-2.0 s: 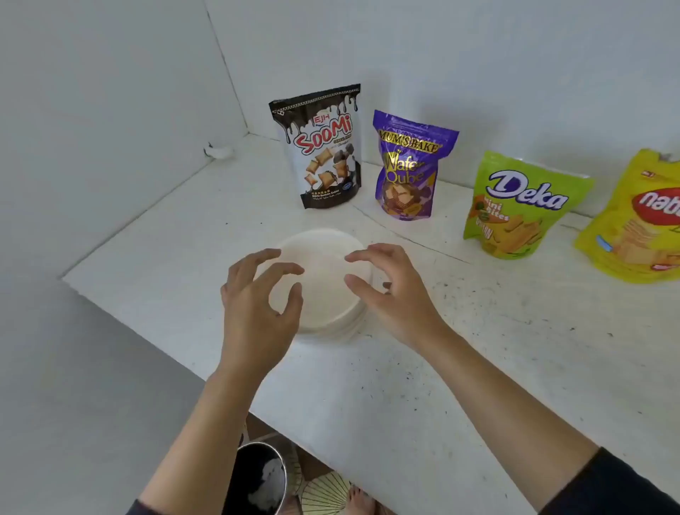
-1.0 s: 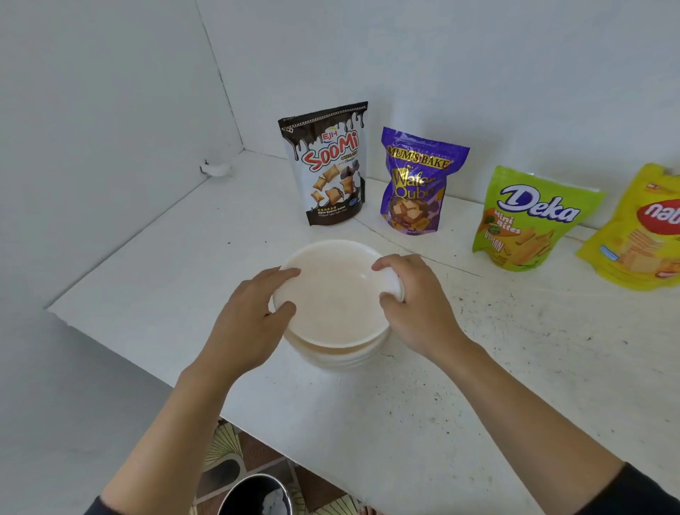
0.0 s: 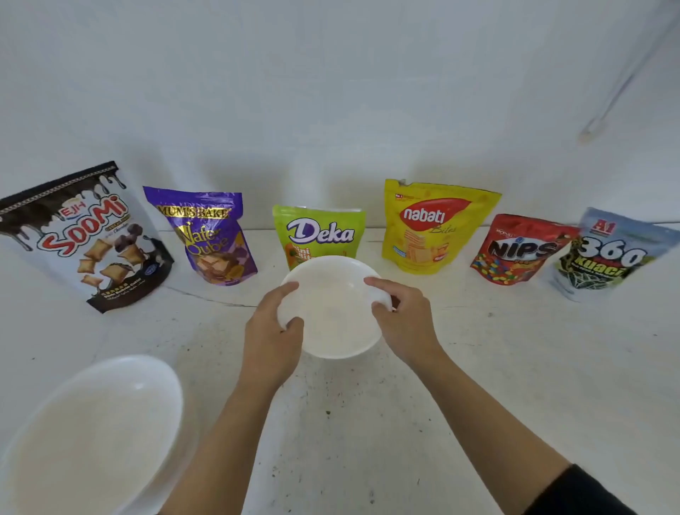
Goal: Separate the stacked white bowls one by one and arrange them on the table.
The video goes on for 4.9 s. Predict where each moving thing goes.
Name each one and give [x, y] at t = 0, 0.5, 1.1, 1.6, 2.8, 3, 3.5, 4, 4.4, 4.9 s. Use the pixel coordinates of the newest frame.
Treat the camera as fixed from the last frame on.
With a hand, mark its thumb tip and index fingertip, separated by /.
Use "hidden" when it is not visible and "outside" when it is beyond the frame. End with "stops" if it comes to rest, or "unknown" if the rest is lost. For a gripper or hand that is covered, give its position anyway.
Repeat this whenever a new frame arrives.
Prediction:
shallow white bowl: [334, 307] [323, 337] [318, 341] stops
shallow white bowl: [93, 437] [93, 437] [93, 437] [93, 437] [178, 307] [303, 284] [463, 309] [446, 329] stops
left hand: [290, 320]/[297, 282] [289, 352]/[289, 312] [225, 319]/[222, 285] [42, 464]/[50, 425] [88, 347]/[89, 274] [233, 312]/[241, 244] [419, 325]/[429, 276] [418, 342]/[419, 303] [434, 315]/[428, 289] [259, 328]/[259, 312]
right hand: [381, 305]/[365, 278] [361, 342]/[348, 314] [261, 306]/[252, 289] [109, 422]/[113, 400] [262, 318]/[214, 260] [369, 303]/[339, 243] [514, 322]/[499, 278] [492, 342]/[476, 299] [480, 307]/[476, 281] [326, 301]/[315, 284]

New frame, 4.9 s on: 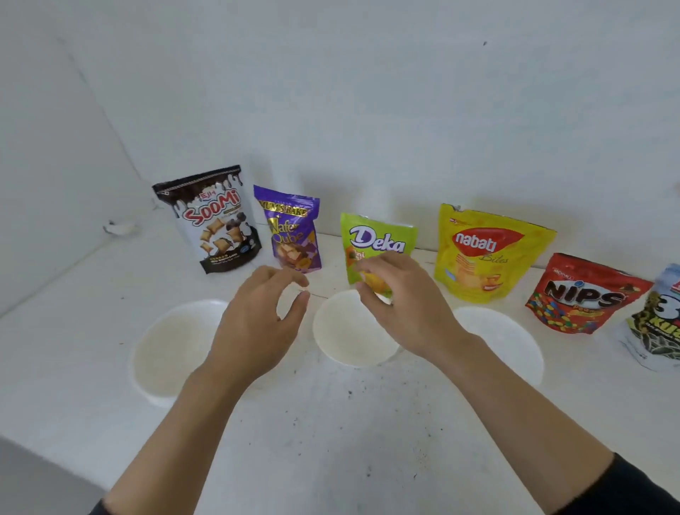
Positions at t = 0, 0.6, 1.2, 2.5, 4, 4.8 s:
shallow white bowl: [178, 348] [178, 348] [206, 344] [591, 353] [626, 384] [628, 386]
left hand: [305, 291]/[308, 280] [151, 364]/[157, 343] [153, 362]/[167, 329] [521, 351]/[558, 312] [605, 363]/[581, 338] [354, 344]/[349, 332]
right hand: [360, 284]/[355, 271] [206, 325]/[210, 315] [242, 328]/[229, 303] [676, 366]/[647, 321] [672, 389]/[666, 357] [431, 336]/[424, 316]

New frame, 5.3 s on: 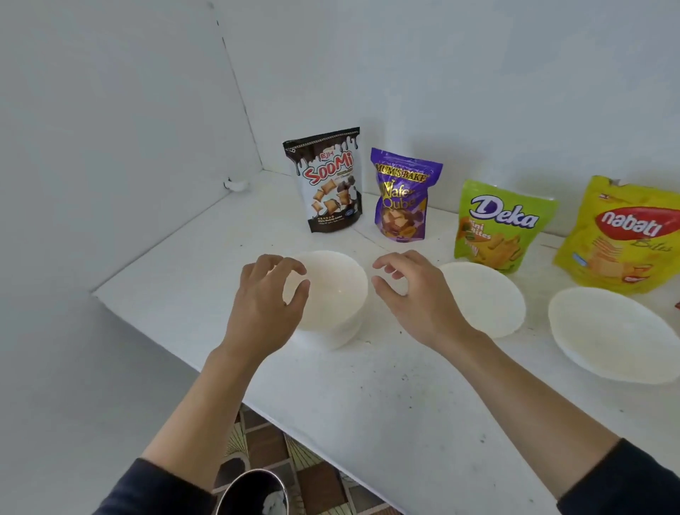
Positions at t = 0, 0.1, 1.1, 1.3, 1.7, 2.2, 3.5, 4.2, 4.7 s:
deep white bowl: [325, 294] [325, 294] [317, 290] [312, 290] [341, 265] [450, 333] [441, 389] stops
left hand: [305, 284]/[303, 273] [294, 286]/[294, 274] [263, 294]/[284, 266] [261, 295]/[281, 265] [282, 266]/[302, 223] [385, 322]/[415, 290] [299, 269]/[311, 258] [274, 308]/[285, 284] [262, 300]/[281, 274]
right hand: [375, 277]/[373, 266] [354, 276]/[353, 267] [363, 287]/[347, 261] [361, 287]/[340, 260] [398, 270]/[378, 234] [513, 358]/[497, 313] [377, 270]/[372, 262] [361, 298]/[346, 279] [358, 295]/[345, 274]

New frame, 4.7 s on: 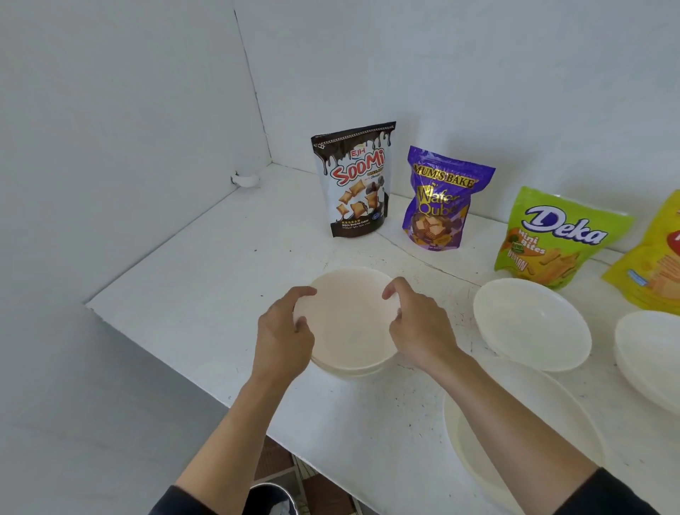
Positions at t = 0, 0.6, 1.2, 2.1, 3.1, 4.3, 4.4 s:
deep white bowl: [348, 320] [388, 292] outside outside stops
deep white bowl: hidden [355, 337] [355, 337] [355, 337] [355, 337] [473, 281] [539, 287]
left hand: [293, 323]/[315, 293] [321, 286]/[346, 253] [622, 358]/outside outside [330, 310]/[334, 293] [401, 267]/[442, 231] [454, 266]/[512, 229]
right hand: [403, 317]/[387, 293] [453, 290]/[422, 258] outside outside [390, 303]/[385, 289] [544, 284]/[509, 235] [624, 295]/[587, 241]

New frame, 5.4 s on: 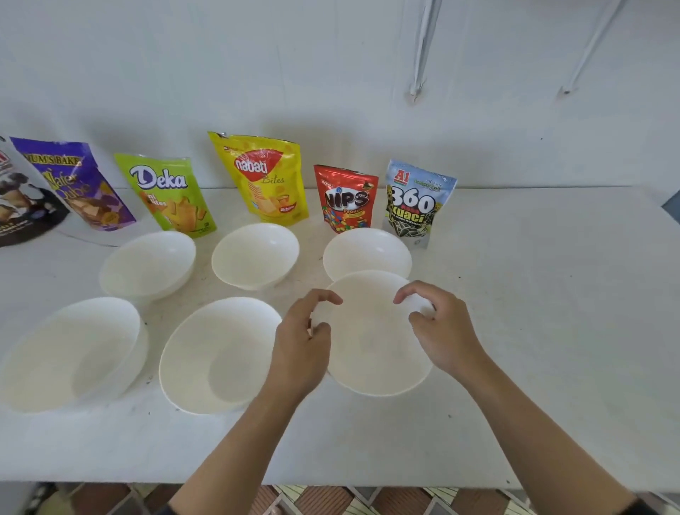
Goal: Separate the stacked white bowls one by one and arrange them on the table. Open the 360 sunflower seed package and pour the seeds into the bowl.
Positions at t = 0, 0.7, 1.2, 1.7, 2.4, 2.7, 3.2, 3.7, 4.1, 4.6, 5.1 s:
deep white bowl: [374, 332] [378, 344] [380, 354] [378, 352] [378, 352] [378, 352] [378, 352] [378, 352] [378, 352] hidden hidden
360 sunflower seed package: [414, 203] [414, 203] [414, 203] [414, 203] [416, 207] [430, 197] [403, 194] [200, 267] outside outside outside
left hand: [315, 330]/[341, 301] [330, 348]/[355, 316] [336, 352]/[357, 320] [371, 216]/[376, 203] [399, 181]/[404, 180] [407, 173]/[419, 170] [402, 156]/[406, 136] [152, 220]/[141, 201] outside outside outside
right hand: [423, 321]/[395, 306] [426, 337]/[403, 319] [419, 341]/[402, 326] [434, 225]/[432, 215] [432, 194]/[429, 186] [450, 184]/[448, 171] [436, 153]/[440, 133] [188, 214]/[192, 191] outside outside outside

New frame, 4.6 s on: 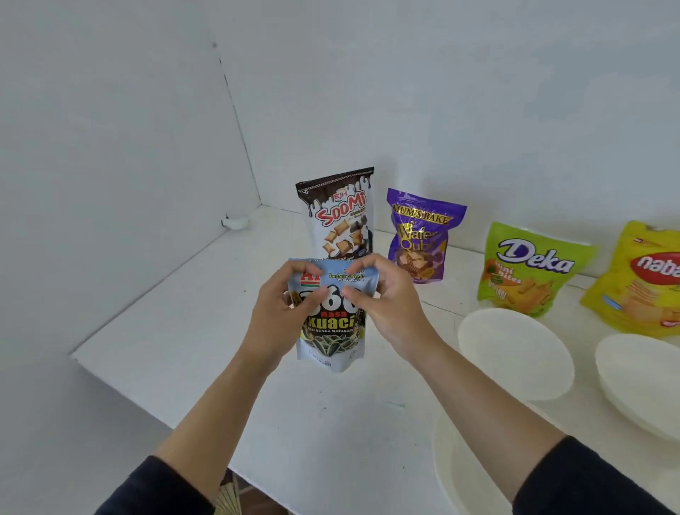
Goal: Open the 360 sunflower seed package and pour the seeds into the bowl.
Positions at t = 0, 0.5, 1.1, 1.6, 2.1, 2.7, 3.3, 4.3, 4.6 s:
360 sunflower seed package: [333, 313] [326, 323] [319, 325] [319, 338] [331, 352] [330, 347] [325, 351] [348, 321] [350, 289]
left hand: [325, 286]/[318, 276] [317, 314]/[310, 304] [297, 295]/[303, 290] [299, 310]/[301, 310] [305, 324]/[324, 322] [310, 328]/[313, 331] [313, 324]/[306, 319] [335, 336]/[318, 292] [334, 322]/[322, 290]
right hand: [344, 287]/[350, 275] [333, 312]/[338, 301] [321, 300]/[311, 288] [309, 307]/[308, 302] [333, 319]/[327, 318] [344, 329]/[340, 330] [344, 337]/[345, 333] [347, 277]/[351, 274] [350, 242]/[358, 247]

